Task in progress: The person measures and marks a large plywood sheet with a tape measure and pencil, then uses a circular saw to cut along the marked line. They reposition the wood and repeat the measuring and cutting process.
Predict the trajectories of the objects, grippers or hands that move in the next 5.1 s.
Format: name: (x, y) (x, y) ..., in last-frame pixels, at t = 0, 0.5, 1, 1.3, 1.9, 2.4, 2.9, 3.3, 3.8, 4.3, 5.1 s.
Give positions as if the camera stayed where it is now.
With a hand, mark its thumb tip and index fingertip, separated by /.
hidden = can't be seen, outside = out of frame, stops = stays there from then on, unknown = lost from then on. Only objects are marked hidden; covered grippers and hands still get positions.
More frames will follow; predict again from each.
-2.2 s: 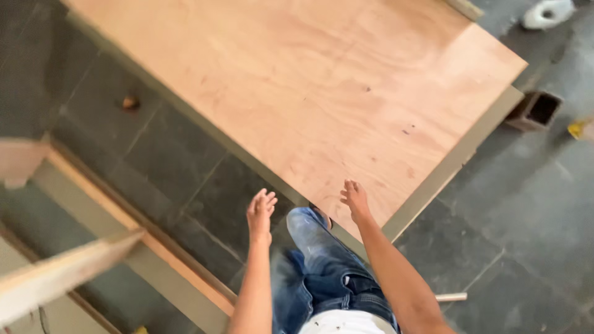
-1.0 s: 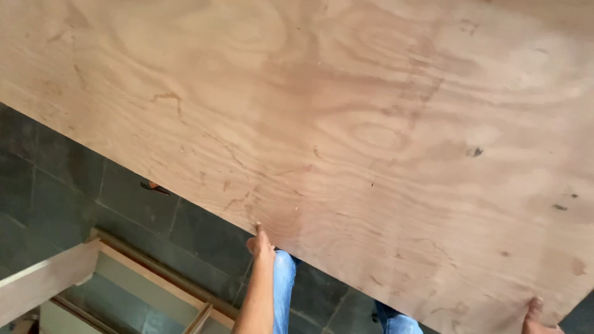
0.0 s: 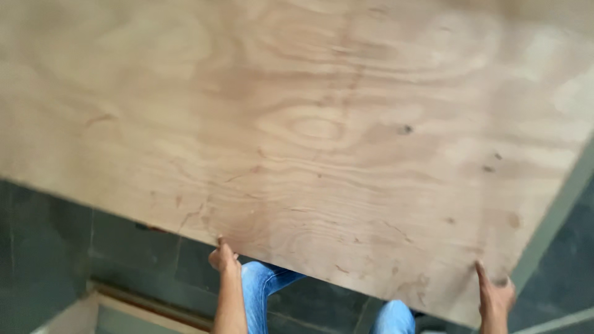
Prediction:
large plywood sheet: (292, 125) (314, 125) (260, 53) stops
yellow tape measure: (131, 211) (131, 211) (131, 211) (131, 211) (131, 211) (131, 211) (131, 211) (129, 204) (124, 221) (81, 303) outside
red pencil: hidden hidden hidden hidden hidden (131, 209) (131, 209) (130, 229) (128, 265) (124, 330) outside
left hand: (219, 232)/(227, 241) (217, 225)/(222, 238) (313, 229)/(316, 219) outside outside/(262, 316) outside (57, 305)/(62, 297) (116, 215)/(111, 206) (115, 221)/(119, 223) (57, 326)/(66, 315) outside
right hand: (471, 255)/(498, 268) (469, 264)/(494, 277) (425, 267)/(451, 256) outside/(527, 313) outside outside (74, 267)/(83, 254) (145, 215)/(147, 208) (163, 228)/(164, 221) (131, 317)/(133, 309) outside

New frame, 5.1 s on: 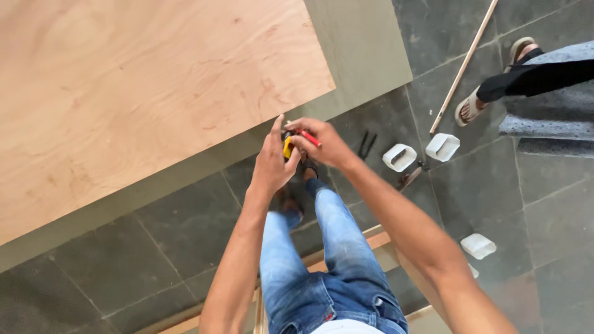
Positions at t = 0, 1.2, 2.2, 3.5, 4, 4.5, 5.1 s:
yellow tape measure: (289, 146) (253, 105) stops
red pencil: (309, 138) (345, 93) (338, 92) (326, 82) stops
left hand: (298, 151)/(281, 120) (272, 107)/(269, 106) (272, 102)/(269, 102) stops
right hand: (295, 141)/(290, 130) (331, 79)/(322, 80) (327, 84)/(322, 76) (317, 83)/(314, 84) stops

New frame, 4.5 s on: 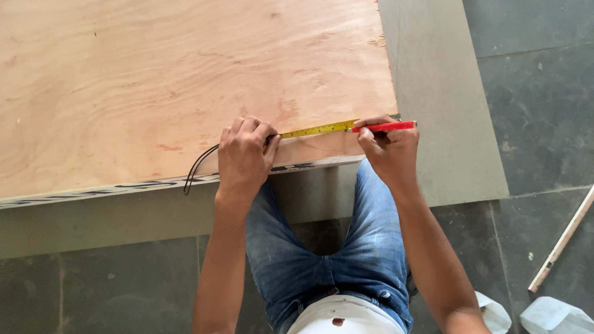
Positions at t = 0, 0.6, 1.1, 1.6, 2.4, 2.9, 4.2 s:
yellow tape measure: (260, 142) (259, 141) (259, 142) (258, 142) (259, 141) (258, 141) (234, 241)
red pencil: (383, 126) (384, 126) (384, 126) (385, 126) (383, 124) (383, 124) (461, 204)
left hand: (278, 135)/(273, 134) (278, 135)/(273, 134) (278, 134)/(273, 134) (278, 134)/(273, 133) (278, 134)/(272, 133) (278, 134)/(272, 134) (261, 229)/(228, 202)
right hand: (365, 129)/(357, 129) (365, 128)/(358, 127) (364, 129)/(358, 126) (364, 129)/(358, 127) (364, 129)/(359, 132) (365, 128)/(358, 131) (444, 188)/(442, 189)

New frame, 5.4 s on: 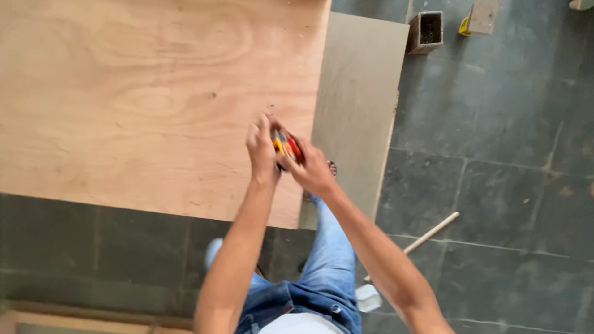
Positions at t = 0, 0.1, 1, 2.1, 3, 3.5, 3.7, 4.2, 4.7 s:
yellow tape measure: (280, 145) (274, 109) (285, 9) outside outside outside stops
red pencil: (293, 146) (291, 112) (305, 5) outside outside outside outside (311, 1) (310, 0)
left hand: (259, 116)/(270, 121) (256, 87)/(268, 87) (292, 12)/outside outside outside outside stops
right hand: (282, 157)/(288, 142) (282, 113)/(287, 114) (294, 10)/(293, 4) outside outside outside outside outside outside

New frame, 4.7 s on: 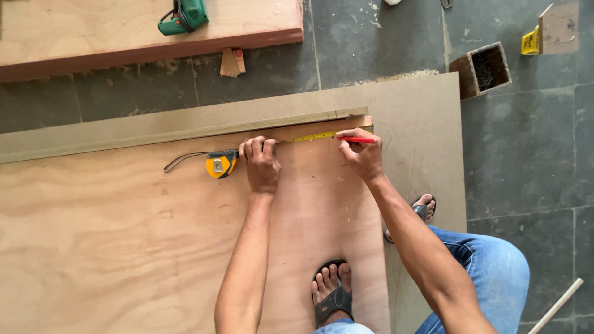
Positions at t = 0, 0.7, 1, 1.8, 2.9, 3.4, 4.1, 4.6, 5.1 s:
red pencil: (356, 139) (358, 140) (358, 139) (359, 140) (359, 139) (359, 139) (360, 140) (362, 139) (349, 150)
left hand: (273, 146)/(273, 142) (272, 150)/(273, 143) (272, 149)/(273, 143) (273, 146)/(273, 142) (272, 147)/(273, 143) (273, 147)/(274, 142) (273, 148)/(273, 142) (274, 148)/(274, 142) (236, 147)/(236, 144)

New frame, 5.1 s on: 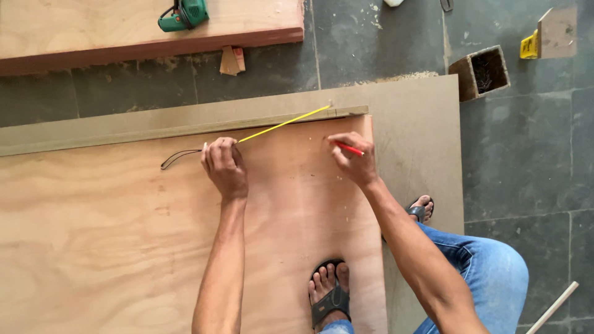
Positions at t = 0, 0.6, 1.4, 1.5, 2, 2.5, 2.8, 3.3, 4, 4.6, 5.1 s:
large plywood sheet: (181, 234) (181, 234) (181, 234) (181, 234) (181, 234) (295, 294) (312, 289) (317, 283) (303, 287) (320, 290) (325, 289)
yellow tape measure: (221, 153) (274, 161) (335, 228) (301, 250) (285, 278) stops
red pencil: (348, 148) (382, 163) (345, 218) (307, 238) (286, 252) stops
left hand: (233, 144)/(234, 140) (282, 147)/(260, 138) (319, 245)/(329, 239) (339, 285)/(350, 275) (381, 293)/(400, 281) (374, 306)/(365, 302) (371, 315)/(362, 307) (376, 311)/(369, 300) (391, 303)/(384, 295) (400, 304)/(392, 297) (402, 302)/(395, 296)
right hand: (336, 146)/(333, 139) (366, 149)/(361, 140) (336, 247)/(327, 211) (307, 263)/(293, 233) (313, 218)/(289, 200) (364, 162)/(362, 160) (363, 165)/(362, 164) (370, 164)/(366, 163) (386, 159)/(386, 158) (394, 160)/(391, 160) (396, 158)/(393, 158)

